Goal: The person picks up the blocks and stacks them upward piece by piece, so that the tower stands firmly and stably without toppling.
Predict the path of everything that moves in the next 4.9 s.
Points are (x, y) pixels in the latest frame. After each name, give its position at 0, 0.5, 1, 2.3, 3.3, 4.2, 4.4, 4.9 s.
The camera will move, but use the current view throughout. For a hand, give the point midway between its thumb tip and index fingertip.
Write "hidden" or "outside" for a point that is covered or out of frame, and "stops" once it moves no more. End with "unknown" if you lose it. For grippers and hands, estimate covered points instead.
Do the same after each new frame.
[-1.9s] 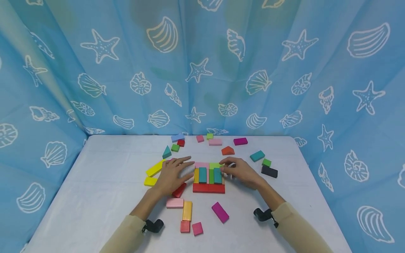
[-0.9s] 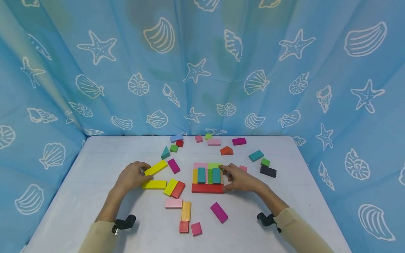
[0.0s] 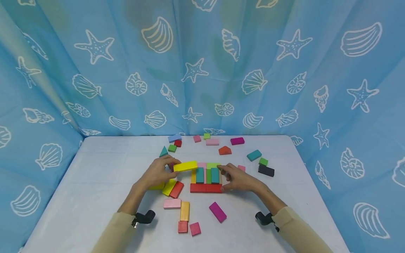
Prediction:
long yellow block: (185, 167) (205, 169) (207, 169) stops
long yellow block: (157, 187) (157, 187) (157, 187) (152, 185) (176, 174) (206, 178) stops
left hand: (184, 168) (203, 169) (205, 168) (157, 181) (176, 174) (205, 176) (205, 176) (206, 171)

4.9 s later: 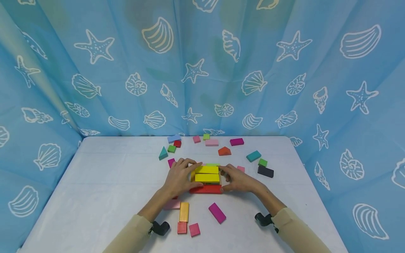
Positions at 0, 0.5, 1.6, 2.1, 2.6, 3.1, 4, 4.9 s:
magenta block: (171, 163) (171, 163) (171, 163) (173, 166) (186, 164) (203, 171) stops
left hand: (206, 172) (206, 172) (187, 161) (177, 163) (190, 159) (207, 165) (206, 165) (185, 184)

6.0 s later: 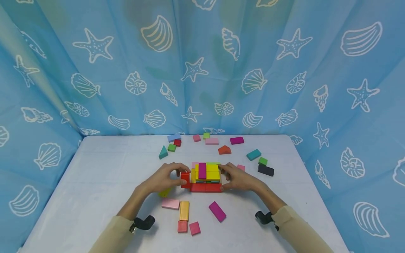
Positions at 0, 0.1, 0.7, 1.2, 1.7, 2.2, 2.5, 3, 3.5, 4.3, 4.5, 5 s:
red rectangular block: (185, 180) (191, 180) (214, 172) stops
left hand: (192, 175) (197, 174) (217, 165) (218, 164) (217, 163) (218, 166) (217, 167) (216, 166) (194, 166) (175, 186) (174, 186) (169, 182)

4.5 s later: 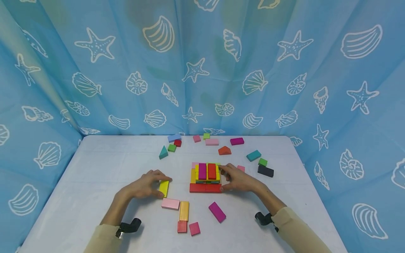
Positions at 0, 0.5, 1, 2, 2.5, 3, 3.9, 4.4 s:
short yellow block: (164, 188) (159, 188) (160, 187) (208, 164) stops
left hand: (174, 186) (169, 182) (167, 183) (209, 162) (210, 164) (210, 164) (192, 186) (188, 206)

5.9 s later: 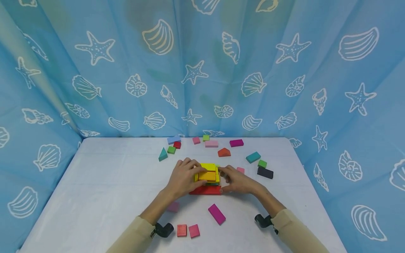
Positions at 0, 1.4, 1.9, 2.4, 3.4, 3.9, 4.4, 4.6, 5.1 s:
light pink block: (173, 207) (173, 207) (169, 205) (174, 181) (208, 166) stops
left hand: (210, 175) (196, 178) (173, 201) (177, 181) (208, 165) (208, 165) (208, 162) (213, 171) (221, 209)

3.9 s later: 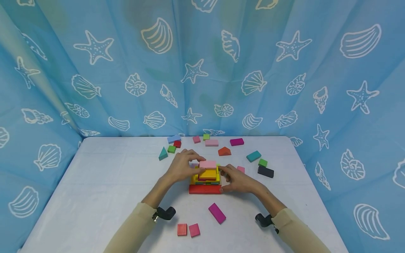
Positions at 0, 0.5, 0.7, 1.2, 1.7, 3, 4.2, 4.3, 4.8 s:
magenta block: (217, 214) (217, 214) (217, 214) (218, 214) (218, 213) (208, 175) stops
left hand: (208, 164) (208, 161) (213, 170) (222, 208) (219, 207) (208, 174) (208, 173) (208, 173) (193, 152)

